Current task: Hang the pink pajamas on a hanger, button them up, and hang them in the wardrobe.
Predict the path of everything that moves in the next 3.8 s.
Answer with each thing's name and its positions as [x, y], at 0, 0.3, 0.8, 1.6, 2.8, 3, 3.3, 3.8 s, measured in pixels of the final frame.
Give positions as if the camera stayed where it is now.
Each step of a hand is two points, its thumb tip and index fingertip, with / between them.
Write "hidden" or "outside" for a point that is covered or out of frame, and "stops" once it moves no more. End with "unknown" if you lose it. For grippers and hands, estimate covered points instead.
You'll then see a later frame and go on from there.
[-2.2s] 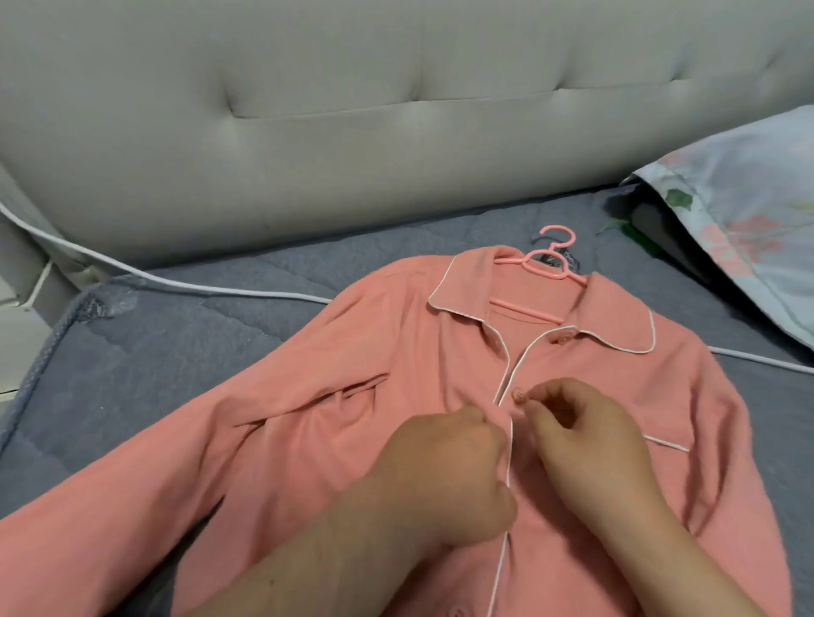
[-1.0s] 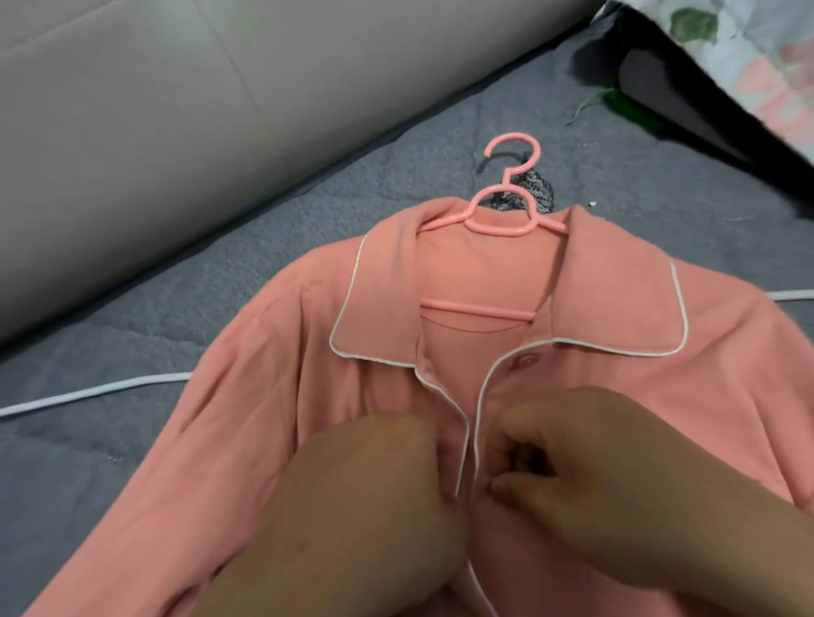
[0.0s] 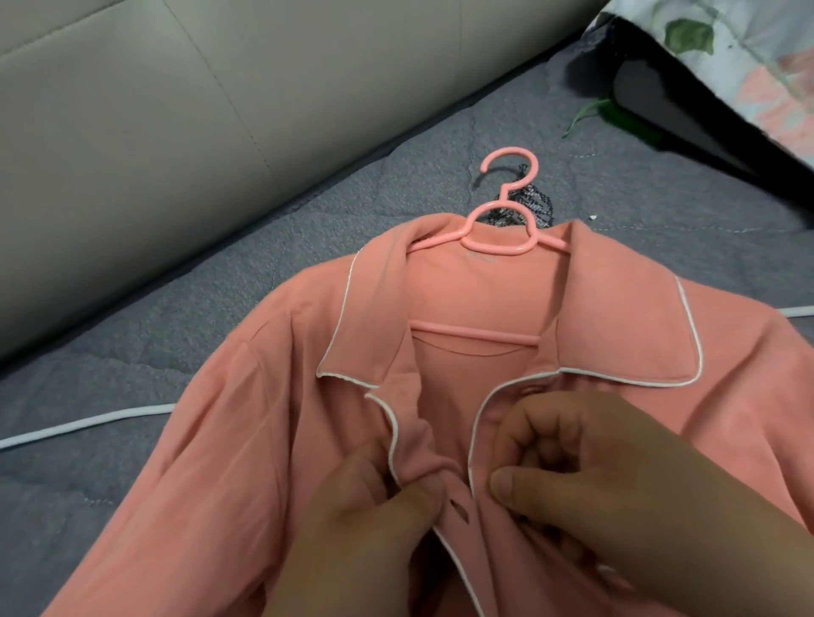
pink pajama shirt: [471, 490] [472, 476] [459, 495] [463, 494] [465, 468] [467, 472] [487, 464] [478, 418]
left hand: [475, 489]/[460, 431] [484, 518]/[479, 470] [495, 547]/[464, 481] [470, 531]/[480, 515] [481, 510]/[477, 476] [484, 540]/[474, 504] [462, 433]/[463, 410] [437, 404]/[459, 371]
right hand: [476, 481]/[480, 480] [474, 482]/[495, 498] [470, 491]/[464, 489] [464, 506]/[458, 495] [470, 498]/[460, 446] [456, 498]/[450, 449] [536, 415]/[503, 383] [541, 389]/[519, 379]

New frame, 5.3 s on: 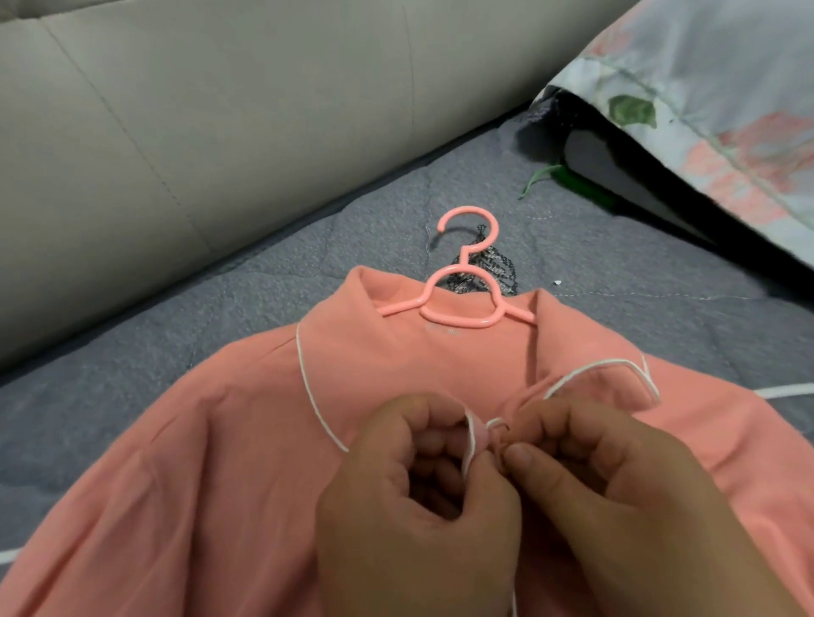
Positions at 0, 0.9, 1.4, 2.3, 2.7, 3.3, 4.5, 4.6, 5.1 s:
pink pajama shirt: [509, 496] [510, 516] [524, 508] [504, 506] [506, 511] [437, 597] hidden hidden hidden
pink plastic hanger: [462, 295] [462, 295] [462, 295] [462, 295] [462, 295] [427, 299] hidden hidden hidden
left hand: [508, 456]/[489, 389] [490, 468]/[489, 448] [489, 451]/[512, 396] [472, 449]/[391, 355] [460, 433]/[396, 345] [226, 415]/[277, 328] unknown
right hand: [489, 469]/[481, 450] [474, 465]/[476, 431] [617, 439]/[505, 378] [563, 423]/[569, 335] [554, 424]/[577, 352] [616, 426]/[663, 443] unknown

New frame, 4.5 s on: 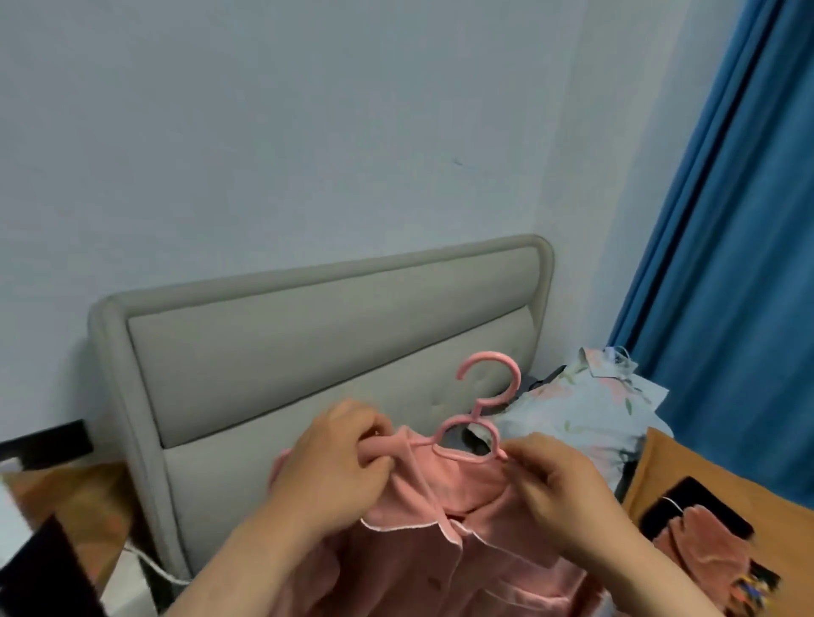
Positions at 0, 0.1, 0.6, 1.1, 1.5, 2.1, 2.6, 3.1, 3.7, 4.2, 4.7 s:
pink pajama shirt: [439, 560] [445, 539] [509, 544] outside hidden hidden hidden hidden hidden hidden hidden
pink plastic hanger: [466, 438] [480, 416] [531, 383] outside outside hidden hidden hidden hidden hidden hidden
left hand: [390, 459]/[390, 447] [398, 406]/[396, 401] [447, 378]/[426, 386] unknown
right hand: [503, 468]/[492, 471] [519, 450]/[505, 442] [613, 413]/[588, 380] outside unknown

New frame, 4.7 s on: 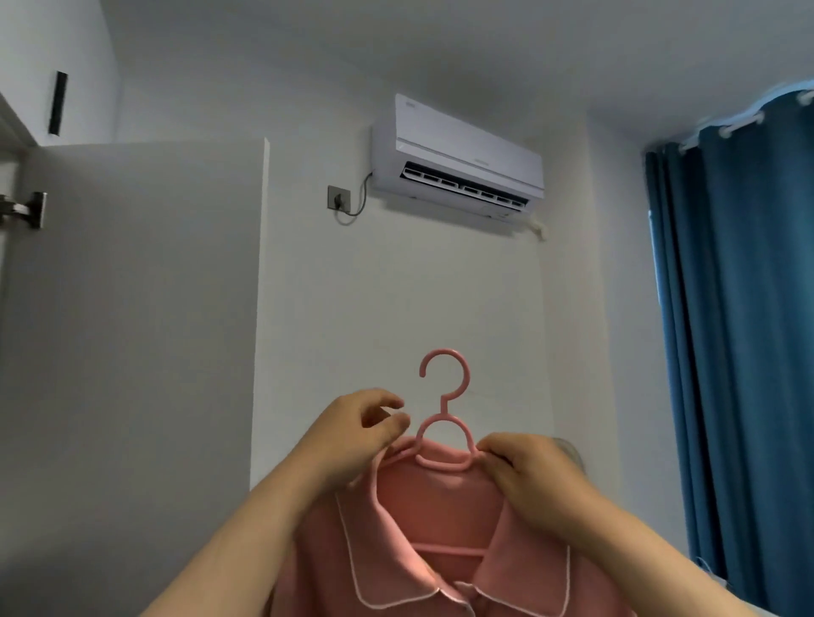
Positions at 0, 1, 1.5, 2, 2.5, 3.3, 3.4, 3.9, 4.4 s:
pink pajama shirt: [439, 572] outside outside outside outside outside outside outside outside
pink plastic hanger: [444, 441] [407, 497] [332, 474] [193, 569] outside outside outside outside outside
left hand: [405, 417]/[406, 421] [316, 504]/[325, 523] [290, 508]/[277, 515] outside outside outside outside outside outside
right hand: [473, 455]/[489, 464] [435, 498]/[445, 507] [380, 497]/[372, 496] [252, 580]/[252, 597] outside outside outside outside outside

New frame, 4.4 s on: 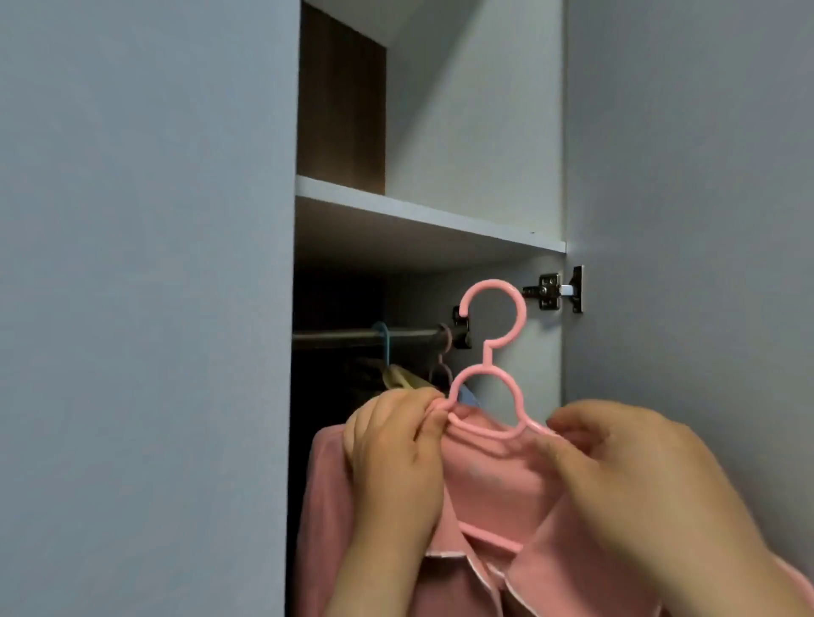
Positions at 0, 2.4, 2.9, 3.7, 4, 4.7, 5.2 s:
pink pajama shirt: [483, 560] hidden hidden [385, 540] stops
pink plastic hanger: [486, 399] hidden hidden [343, 395] stops

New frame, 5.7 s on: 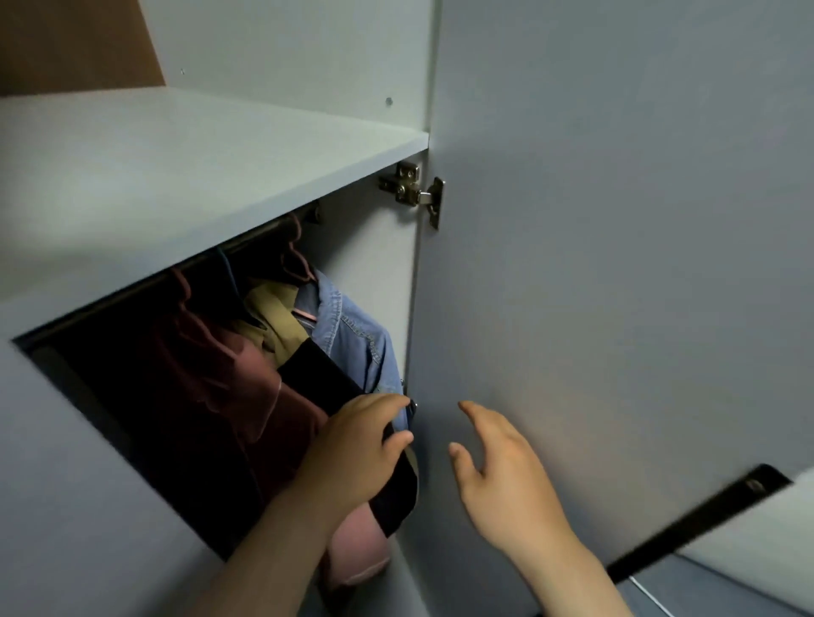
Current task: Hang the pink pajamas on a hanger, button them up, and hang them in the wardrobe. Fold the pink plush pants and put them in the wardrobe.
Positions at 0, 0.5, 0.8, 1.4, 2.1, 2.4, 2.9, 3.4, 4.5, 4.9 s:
left hand: [407, 431]/[407, 396] outside outside unknown
right hand: [450, 445]/[456, 396] outside outside unknown

